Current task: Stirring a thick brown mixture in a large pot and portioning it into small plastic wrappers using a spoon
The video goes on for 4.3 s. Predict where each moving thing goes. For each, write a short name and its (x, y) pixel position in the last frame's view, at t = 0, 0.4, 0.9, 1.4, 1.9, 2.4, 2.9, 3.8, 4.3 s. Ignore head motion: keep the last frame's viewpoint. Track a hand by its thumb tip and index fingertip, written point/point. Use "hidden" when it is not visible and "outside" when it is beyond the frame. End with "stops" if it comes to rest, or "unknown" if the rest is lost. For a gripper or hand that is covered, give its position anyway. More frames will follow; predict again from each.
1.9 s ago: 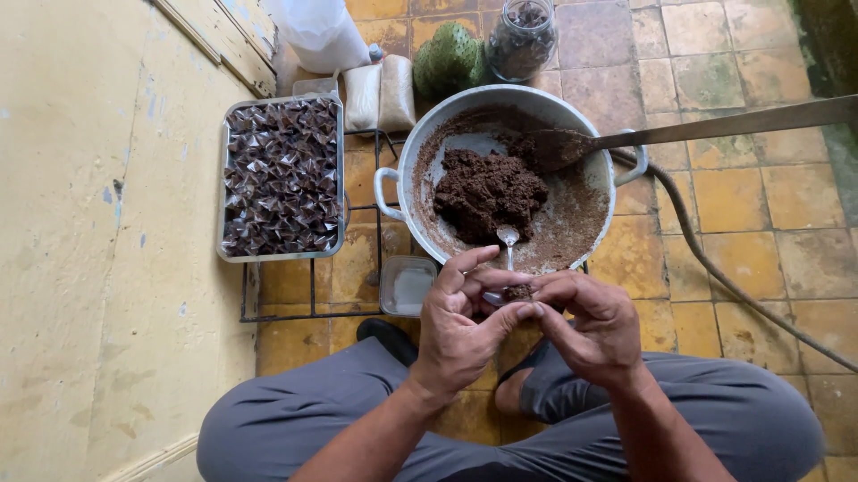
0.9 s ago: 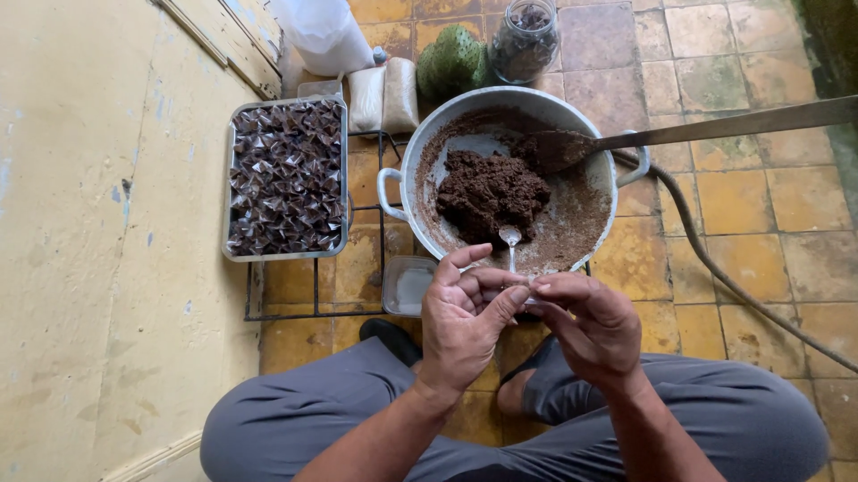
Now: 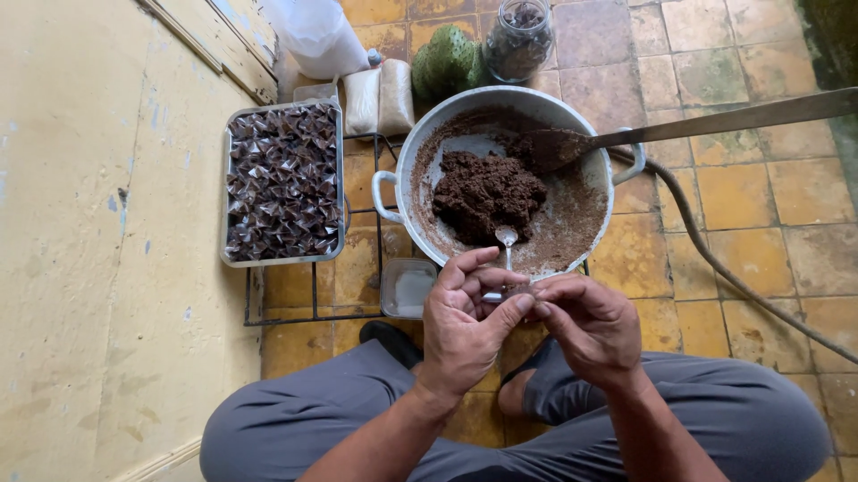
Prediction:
clear plastic wrapper with brown mixture: (517, 293) (520, 296) (530, 295) (540, 298) (541, 294) (535, 285) (528, 279) (526, 301) (529, 307)
left hand: (531, 299)/(498, 250) (527, 294)/(498, 252) (520, 285)/(497, 251) (531, 290)/(508, 255) (547, 297)/(522, 259) (535, 281)/(505, 250) (536, 282)/(509, 254) (522, 289)/(518, 273) (525, 293)/(522, 274)
right hand: (535, 305)/(536, 300) (535, 308)/(538, 302) (542, 307)/(550, 279) (549, 292)/(545, 278) (549, 286)/(545, 278) (554, 294)/(548, 288) (538, 294)/(551, 268) (548, 289)/(545, 288) (546, 292)/(549, 279)

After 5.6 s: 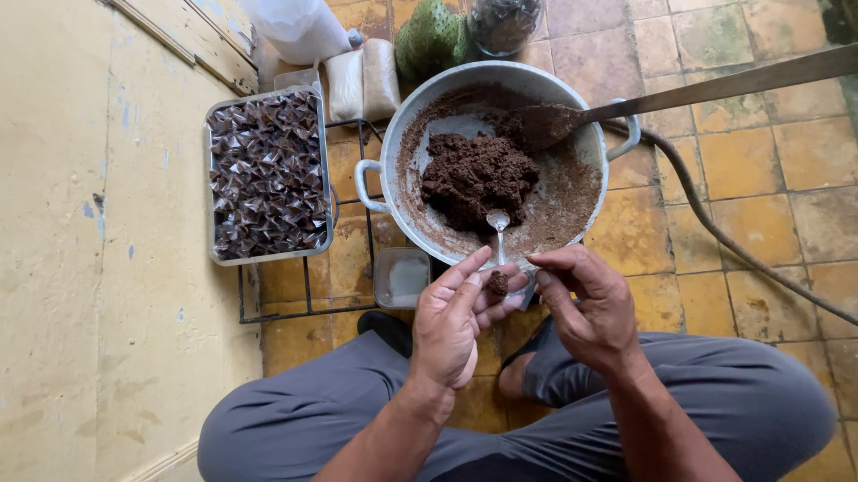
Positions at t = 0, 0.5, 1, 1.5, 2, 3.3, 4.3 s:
clear plastic wrapper with brown mixture: (499, 284) (501, 285) (513, 288) (514, 288) (517, 288) (520, 294) (513, 275)
left hand: (476, 275)/(488, 250) (478, 276)/(481, 242) (486, 280)/(487, 245) (493, 283)/(474, 243) (484, 281)/(458, 241) (489, 284)/(471, 245) (471, 268)/(464, 245)
right hand: (538, 274)/(530, 257) (516, 294)/(518, 253) (509, 300)/(510, 269) (512, 298)/(511, 268) (514, 297)/(513, 270) (517, 308)/(504, 275) (534, 272)/(523, 266)

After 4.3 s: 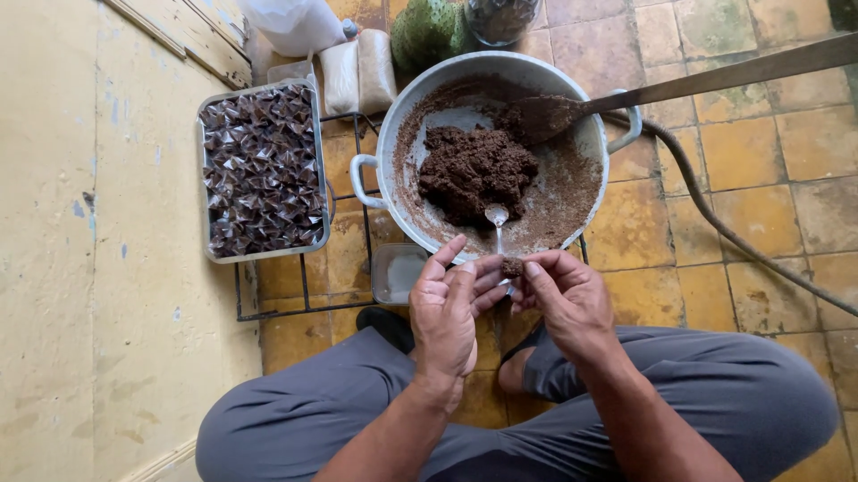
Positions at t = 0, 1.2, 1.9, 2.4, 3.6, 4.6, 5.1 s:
clear plastic wrapper with brown mixture: (511, 269) (505, 279) (509, 281) (508, 283) (512, 289) (522, 281) (523, 295)
left hand: (468, 263)/(462, 239) (482, 267)/(480, 239) (494, 277)/(495, 249) (499, 281)/(505, 255) (504, 296)/(516, 276) (520, 303)/(498, 262) (515, 300)/(491, 268)
right hand: (532, 266)/(521, 260) (523, 291)/(519, 286) (518, 292)/(521, 286) (520, 289)/(525, 286) (522, 295)/(528, 273) (543, 275)/(539, 267) (533, 289)/(532, 279)

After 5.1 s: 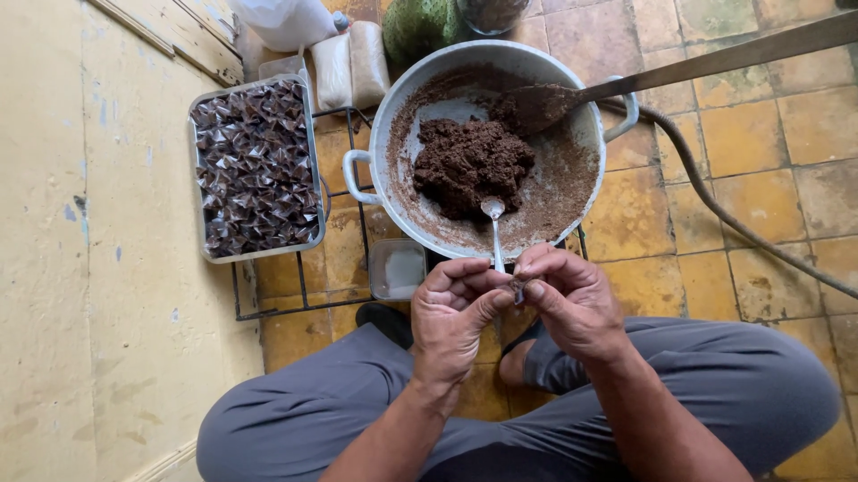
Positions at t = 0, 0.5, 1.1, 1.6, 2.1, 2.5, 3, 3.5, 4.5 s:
clear plastic wrapper with brown mixture: (517, 291) (519, 298) (516, 301) (494, 315) (419, 276) (394, 220) (450, 152) (455, 138) (460, 143)
left hand: (510, 296)/(486, 263) (513, 304)/(490, 266) (514, 308)/(487, 266) (492, 328)/(464, 274) (407, 297)/(374, 235) (375, 233)/(343, 180) (436, 174)/(407, 158) (460, 150)/(437, 128) (463, 146)/(451, 127)
right hand: (528, 284)/(526, 274) (525, 299)/(525, 289) (521, 303)/(522, 293) (503, 316)/(503, 305) (438, 268)/(437, 257) (412, 204)/(408, 198) (479, 133)/(473, 130) (482, 125)/(478, 117) (477, 137)/(449, 114)

